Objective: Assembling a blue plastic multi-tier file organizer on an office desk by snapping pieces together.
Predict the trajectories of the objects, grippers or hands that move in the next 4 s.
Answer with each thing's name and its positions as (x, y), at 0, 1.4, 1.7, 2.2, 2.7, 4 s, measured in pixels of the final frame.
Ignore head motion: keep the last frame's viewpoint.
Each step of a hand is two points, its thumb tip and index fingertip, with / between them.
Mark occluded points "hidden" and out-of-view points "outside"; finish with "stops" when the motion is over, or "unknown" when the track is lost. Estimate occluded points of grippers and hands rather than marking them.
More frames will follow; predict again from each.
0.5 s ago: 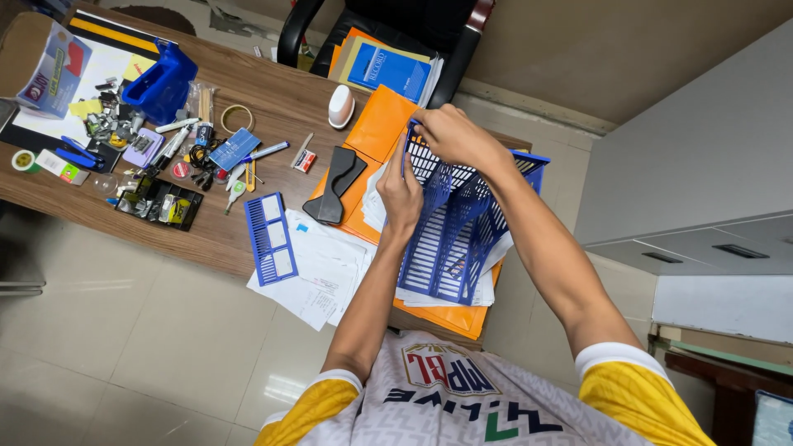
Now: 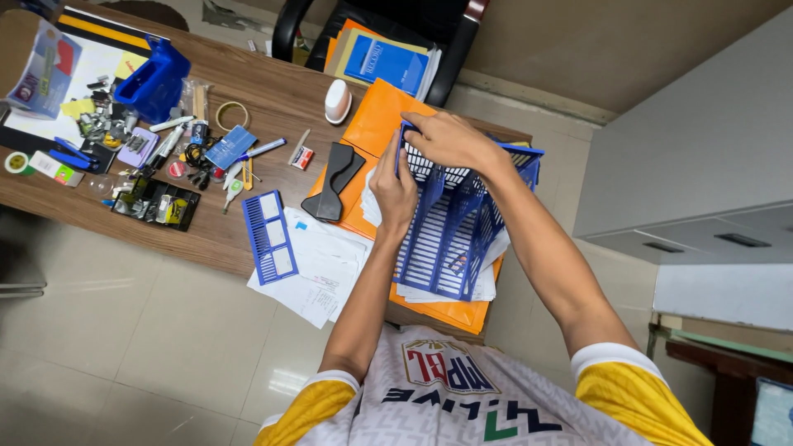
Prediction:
blue plastic file organizer: (456, 217) (426, 226) (426, 218) (434, 202) (429, 211) (443, 196)
left hand: (403, 149)/(397, 130) (502, 214)/(495, 212) (505, 206)/(496, 204) (511, 242)/(496, 216) (482, 249)/(484, 216) (400, 185)/(370, 173)
right hand: (413, 132)/(408, 110) (512, 173)/(484, 172) (516, 167)/(488, 166) (511, 167)/(489, 169) (527, 138)/(485, 145) (430, 159)/(424, 119)

